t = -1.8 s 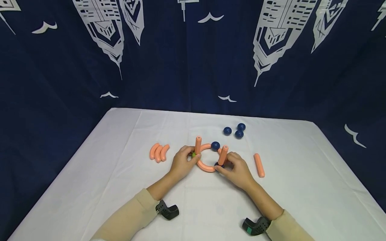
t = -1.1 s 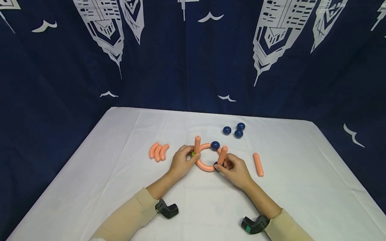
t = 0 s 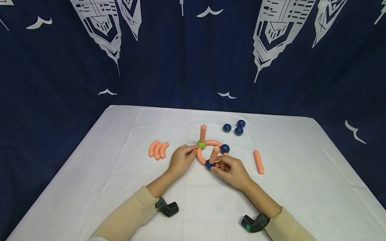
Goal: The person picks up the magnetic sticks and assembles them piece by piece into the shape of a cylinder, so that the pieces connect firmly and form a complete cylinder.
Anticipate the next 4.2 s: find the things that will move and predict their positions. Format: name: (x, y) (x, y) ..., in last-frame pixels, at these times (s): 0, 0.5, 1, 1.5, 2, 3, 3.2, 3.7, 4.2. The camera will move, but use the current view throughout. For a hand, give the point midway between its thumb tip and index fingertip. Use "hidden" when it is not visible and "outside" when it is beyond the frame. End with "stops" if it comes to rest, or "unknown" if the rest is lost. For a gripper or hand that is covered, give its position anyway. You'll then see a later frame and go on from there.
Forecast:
left hand: (202, 149) (202, 149) (214, 163) (214, 163) (208, 155) (204, 151) stops
right hand: (216, 166) (218, 166) (230, 155) (229, 153) (228, 157) (225, 159) (225, 160) (238, 159) (258, 153)

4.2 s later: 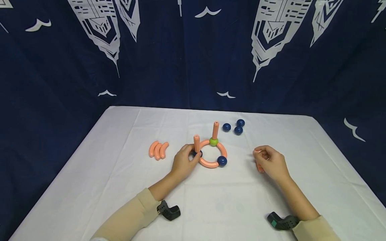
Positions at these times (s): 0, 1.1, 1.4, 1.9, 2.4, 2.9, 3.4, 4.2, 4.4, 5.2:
straight peach magnetic stick: (259, 161) (258, 160) (257, 159) (246, 155) (235, 151) (227, 149) (225, 150) (225, 150) (226, 150) (222, 154)
right hand: (258, 152) (261, 155) (261, 153) (249, 147) (239, 145) (233, 144) (232, 145) (225, 159) (226, 159) (220, 163)

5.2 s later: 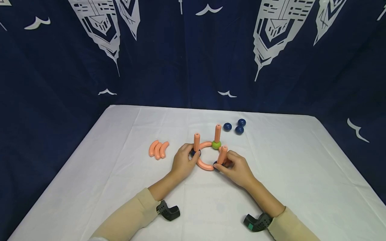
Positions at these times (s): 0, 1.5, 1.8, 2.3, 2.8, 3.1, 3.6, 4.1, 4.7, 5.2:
dark blue magnetic ball: (239, 130) (239, 130) (239, 130) (239, 130) (239, 131) (240, 132) (235, 135) (229, 142) (225, 147) (227, 146)
right hand: (221, 163) (241, 147) (244, 139) (245, 129) (244, 130) (245, 131) (239, 135) (233, 141) (228, 148) (222, 162)

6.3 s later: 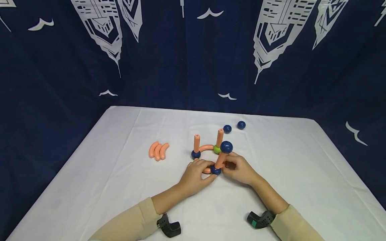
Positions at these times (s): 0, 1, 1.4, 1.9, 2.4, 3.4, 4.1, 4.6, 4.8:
straight peach magnetic stick: (221, 160) (211, 162) (211, 162) (210, 159) (206, 156) (197, 148) stops
dark blue magnetic ball: (226, 147) (217, 151) (217, 151) (216, 147) (209, 143) (199, 135) stops
left hand: (220, 170) (216, 169) (216, 169) (216, 166) (212, 161) (204, 153) stops
right hand: (224, 165) (228, 157) (225, 155) (228, 157) (228, 156) (224, 162) (223, 164) (231, 156) (239, 148)

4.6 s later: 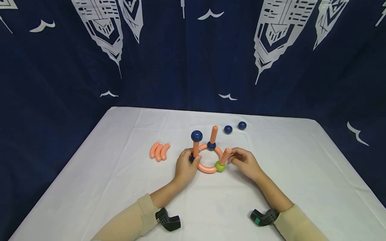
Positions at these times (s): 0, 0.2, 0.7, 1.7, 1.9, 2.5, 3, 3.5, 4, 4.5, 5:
dark blue magnetic ball: (242, 125) (242, 125) (242, 125) (242, 126) (242, 126) (245, 126) (247, 127) (244, 131) (240, 137) (234, 144) (232, 146)
right hand: (232, 156) (239, 149) (247, 135) (247, 126) (246, 126) (249, 126) (250, 126) (246, 130) (242, 137) (236, 144) (230, 151)

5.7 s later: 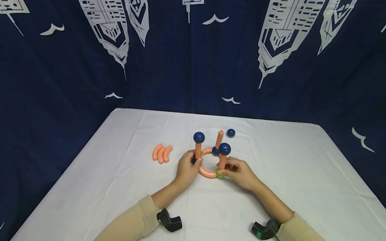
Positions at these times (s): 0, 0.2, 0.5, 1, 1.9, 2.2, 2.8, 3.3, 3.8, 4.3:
straight peach magnetic stick: (198, 151) (199, 149) (201, 143) stops
dark blue magnetic ball: (199, 137) (201, 135) (203, 130) (204, 128) (201, 130) stops
left hand: (206, 156) (206, 155) (207, 150) (209, 148) (208, 149) (208, 149) (202, 150) (182, 149) stops

